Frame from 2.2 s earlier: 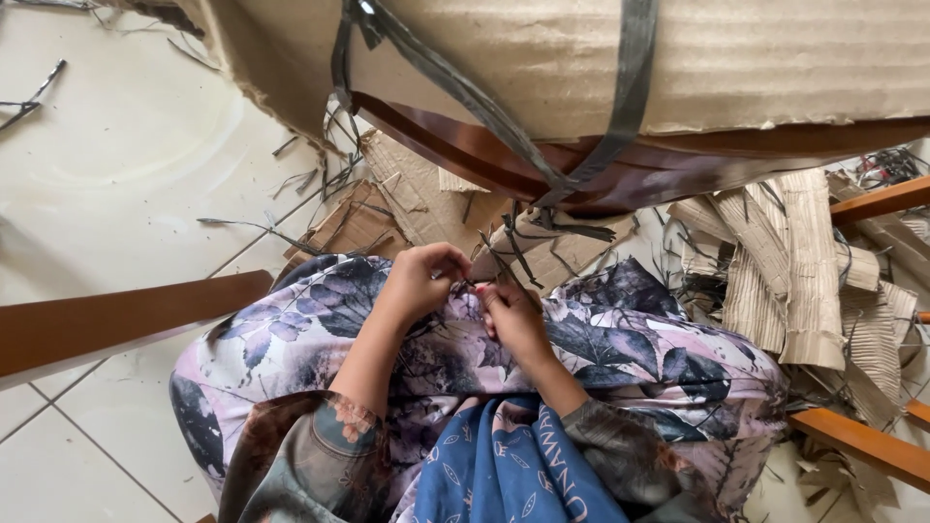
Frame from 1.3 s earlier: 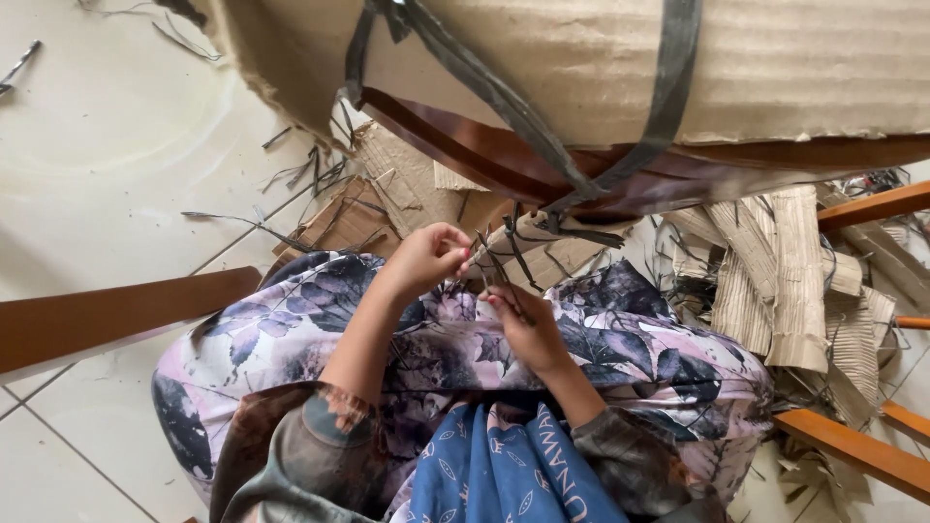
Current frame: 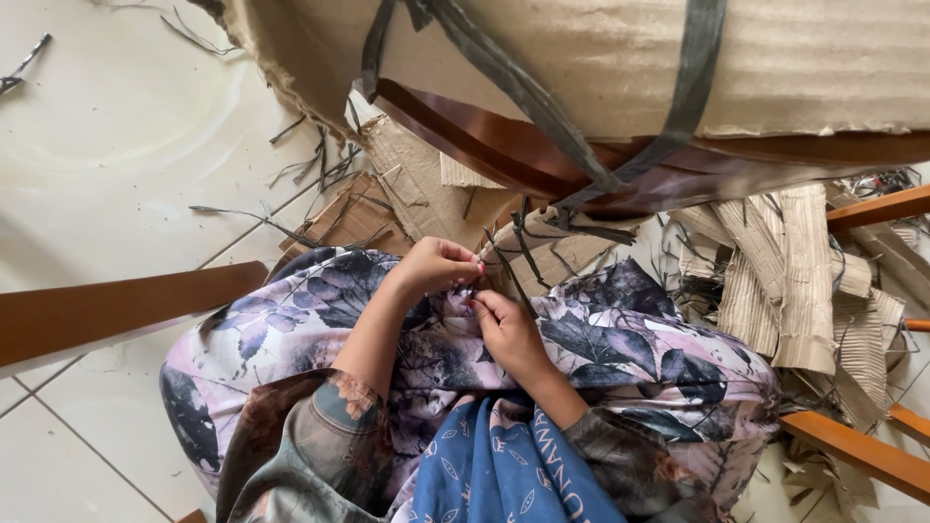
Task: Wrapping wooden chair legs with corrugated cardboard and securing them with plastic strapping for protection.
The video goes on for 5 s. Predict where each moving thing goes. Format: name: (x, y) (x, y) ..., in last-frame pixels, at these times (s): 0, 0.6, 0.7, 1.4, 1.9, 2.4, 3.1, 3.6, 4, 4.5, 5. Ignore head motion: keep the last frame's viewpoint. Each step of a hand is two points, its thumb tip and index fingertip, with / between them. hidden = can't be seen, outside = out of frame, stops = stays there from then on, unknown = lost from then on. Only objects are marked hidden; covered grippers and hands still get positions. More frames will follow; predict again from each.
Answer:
left hand: (480, 272)/(478, 268) (476, 271)/(474, 268) (474, 271)/(473, 270) (471, 270)/(469, 274) (473, 276)/(470, 276) (465, 275)/(461, 280) (474, 272)/(473, 266) (473, 257)/(472, 256) (479, 250)/(480, 248) (473, 267)/(476, 252) (473, 259)/(468, 252)
right hand: (474, 302)/(464, 308) (477, 267)/(482, 275) (474, 266)/(481, 271) (478, 277)/(482, 272) (476, 269)/(481, 269) (470, 281)/(470, 265) (485, 267)/(481, 280) (490, 275)/(492, 283) (499, 288)/(500, 287) (502, 292)/(496, 293) (508, 290)/(500, 294)

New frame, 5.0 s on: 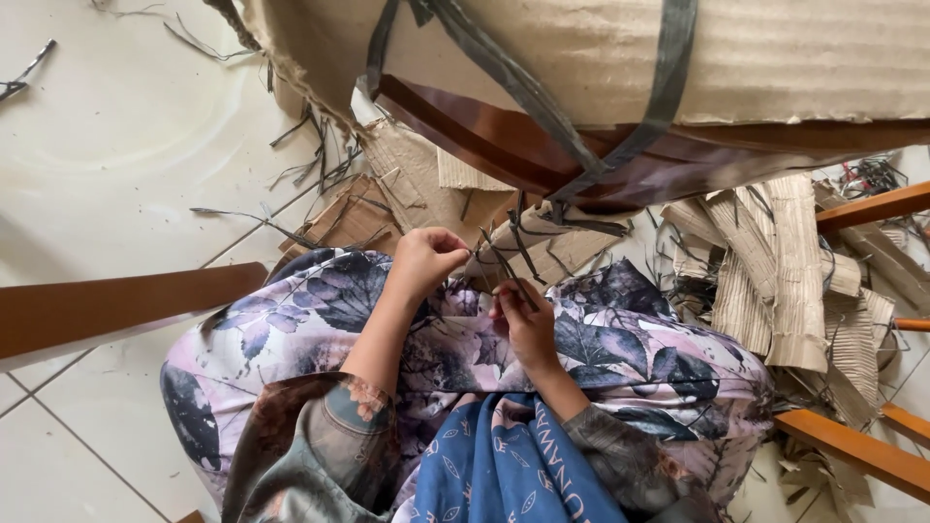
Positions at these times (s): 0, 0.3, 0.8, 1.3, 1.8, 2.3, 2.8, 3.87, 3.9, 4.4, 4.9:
wooden chair wrapped in cardboard: (607, 78) (607, 78) (607, 78) (606, 47) (609, 7) outside outside outside outside outside outside
black plastic tying strap: (482, 263) (482, 264) (502, 268) (502, 268) (502, 268) (502, 268) (502, 268) hidden hidden hidden hidden
left hand: (468, 259)/(463, 252) (469, 249)/(472, 244) (454, 264)/(455, 245) (485, 284)/(479, 255) (530, 271)/(509, 255) (483, 258)/(470, 210) (379, 239)/(381, 207) (452, 316)/(456, 301) (460, 307)/(469, 295) (472, 352)/(485, 343) (456, 362)/(464, 369)
right hand: (502, 288)/(494, 292) (500, 286)/(490, 296) (548, 281)/(542, 277) (507, 295)/(515, 276) (644, 241)/(636, 213) (736, 174)/(714, 131) (543, 196)/(572, 125) (588, 243)/(583, 234) (589, 243)/(584, 233) (572, 222)/(571, 216) (529, 244)/(529, 240)

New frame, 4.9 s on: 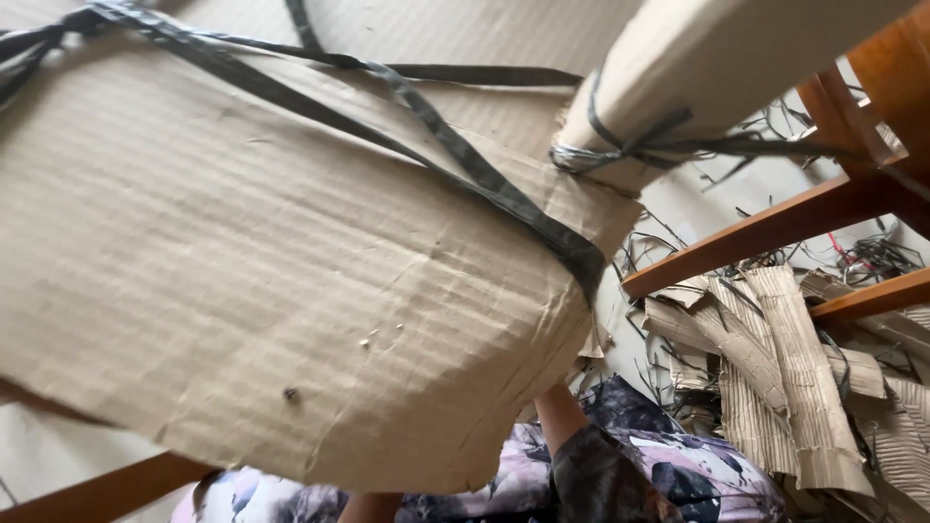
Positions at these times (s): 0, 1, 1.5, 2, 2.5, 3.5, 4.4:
wooden chair wrapped in cardboard: (305, 211) (397, 113) (416, 120) (342, 167) (378, 152) (576, 85) (576, 85)
left hand: (414, 513)/outside (163, 325)/(215, 342) (142, 279)/(215, 270) (468, 384)/(432, 354) (462, 380)/(430, 350) (401, 366)/(396, 338) (426, 486)/(444, 474)
right hand: (527, 351)/(528, 346) (461, 376)/(469, 347) (429, 375)/(441, 333) (646, 291)/(571, 234) (609, 302)/(593, 262) (478, 452)/(474, 441) (504, 462)/(496, 446)

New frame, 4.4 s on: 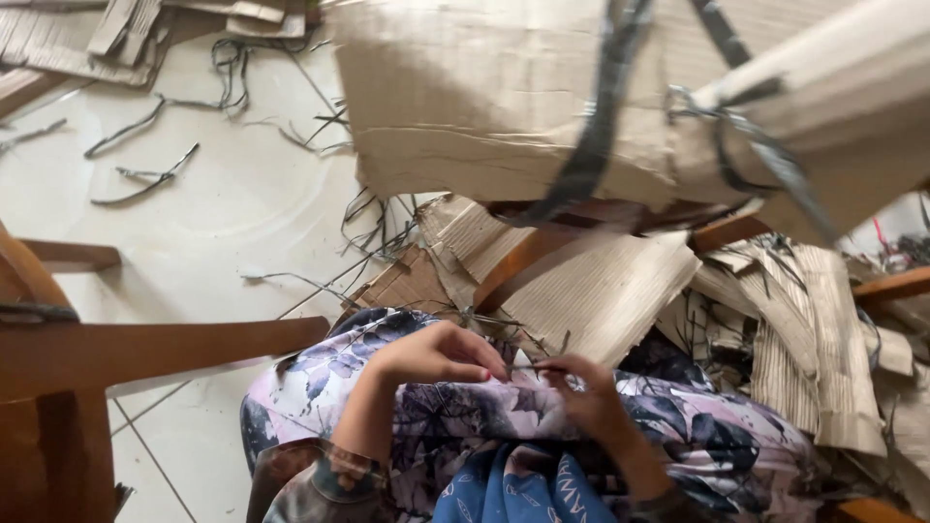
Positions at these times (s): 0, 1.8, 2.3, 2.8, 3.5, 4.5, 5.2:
thin metal cutter blade: (541, 368) hidden (739, 392) (795, 369) (637, 313) hidden (634, 302)
corrugated cardboard strip with folded end: (838, 349) (838, 349) (764, 325) (844, 294) (703, 280) (699, 277) (645, 265)
narrow corrugated cardboard strip: hidden (889, 466) (845, 469) outside (778, 391) (759, 398) (759, 398)
right hand: (543, 382)/(539, 366) (800, 400)/(848, 416) (728, 397)/(742, 398) (789, 367)/(785, 372) (633, 325)/(639, 315) (588, 290)/(602, 263) (682, 311)/(668, 292)

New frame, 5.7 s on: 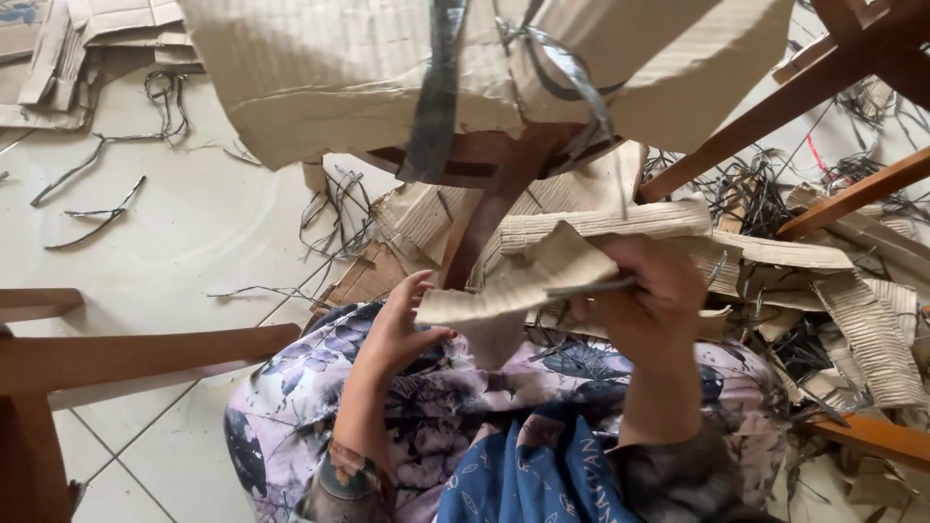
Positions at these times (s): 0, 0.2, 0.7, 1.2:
thin metal cutter blade: (589, 288) (571, 253) (560, 198) hidden
corrugated cardboard strip with folded end: (516, 286) (500, 258) (495, 226) (494, 239)
left hand: (451, 334)/(431, 269) (436, 322)/(442, 268) (463, 275)/(443, 264) (464, 270)/(445, 255)
right hand: (575, 264)/(578, 279) (565, 244)/(557, 238) (570, 213)/(581, 212) (562, 227)/(561, 237)

